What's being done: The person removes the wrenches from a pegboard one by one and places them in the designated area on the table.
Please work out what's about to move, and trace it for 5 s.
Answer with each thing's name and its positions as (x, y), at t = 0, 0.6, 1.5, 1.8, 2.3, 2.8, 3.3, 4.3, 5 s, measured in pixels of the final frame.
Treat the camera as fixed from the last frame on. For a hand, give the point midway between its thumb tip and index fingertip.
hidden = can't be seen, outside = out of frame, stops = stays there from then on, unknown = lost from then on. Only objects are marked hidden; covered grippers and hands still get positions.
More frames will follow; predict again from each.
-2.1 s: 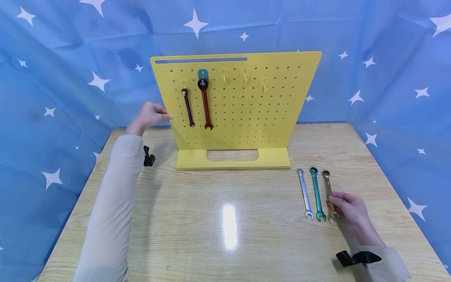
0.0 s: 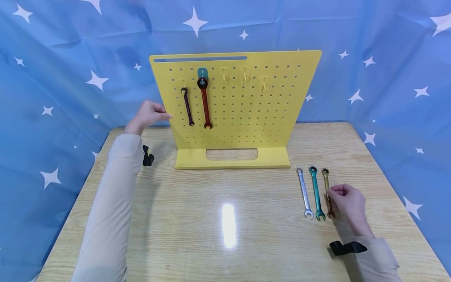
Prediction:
right hand: (335, 191) (316, 173) (287, 157) (278, 153) (265, 149) (252, 145) (239, 140) (220, 124) (213, 115)

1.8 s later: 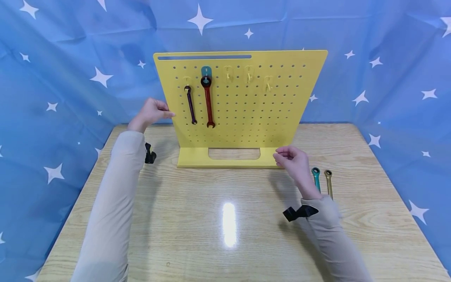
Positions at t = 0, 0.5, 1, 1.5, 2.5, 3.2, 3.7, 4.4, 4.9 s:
right hand: (281, 153) (267, 149) (255, 145) (242, 140) (223, 123) (216, 114) (213, 114) (214, 118) (216, 120)

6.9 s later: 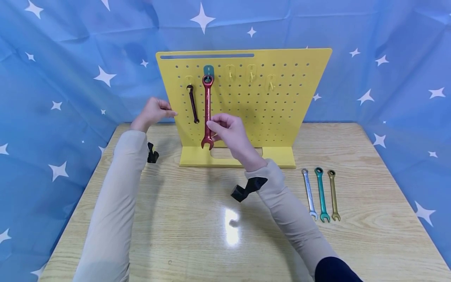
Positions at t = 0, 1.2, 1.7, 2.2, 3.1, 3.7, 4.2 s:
red wrench: (208, 112) (220, 122) (230, 132) (242, 144) (269, 159) (295, 164) (312, 170)
right hand: (213, 124) (226, 135) (236, 145) (248, 155) (275, 169) (300, 174) (317, 180)

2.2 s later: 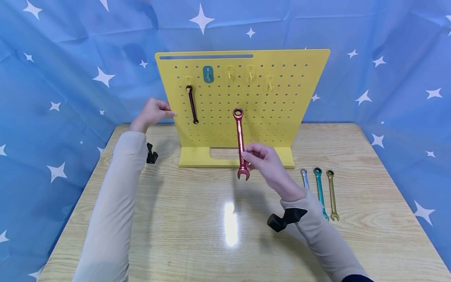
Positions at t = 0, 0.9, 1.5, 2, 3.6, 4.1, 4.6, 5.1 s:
red wrench: (241, 144) (268, 159) (294, 164) (311, 170) hidden hidden (345, 193) (344, 193)
right hand: (247, 155) (275, 169) (299, 174) (316, 180) unknown

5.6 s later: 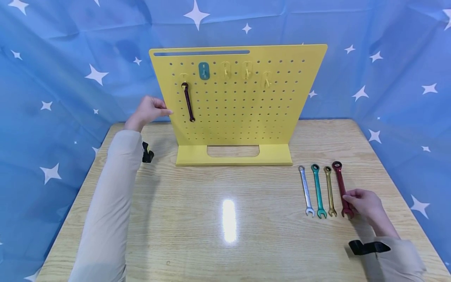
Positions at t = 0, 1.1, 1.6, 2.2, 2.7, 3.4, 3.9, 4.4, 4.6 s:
right hand: (351, 198) (351, 199) (351, 199) (336, 172) (303, 156) (270, 139) (245, 129) (218, 119) (208, 115)

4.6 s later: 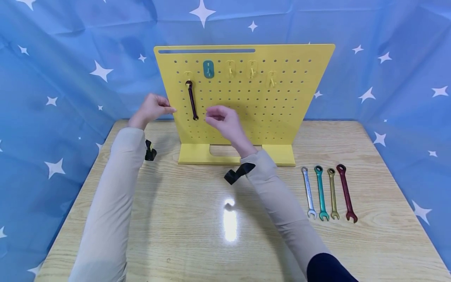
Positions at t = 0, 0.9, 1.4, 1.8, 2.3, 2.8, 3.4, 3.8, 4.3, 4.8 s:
purple wrench: (192, 100) (191, 101) (188, 105) (191, 108) (189, 113) (187, 111) (190, 109) (200, 116) (211, 125) (224, 133)
right hand: (211, 114) (196, 104) (192, 108) (195, 112) (193, 116) (190, 112) (193, 110) (204, 118) (216, 127) (228, 135)

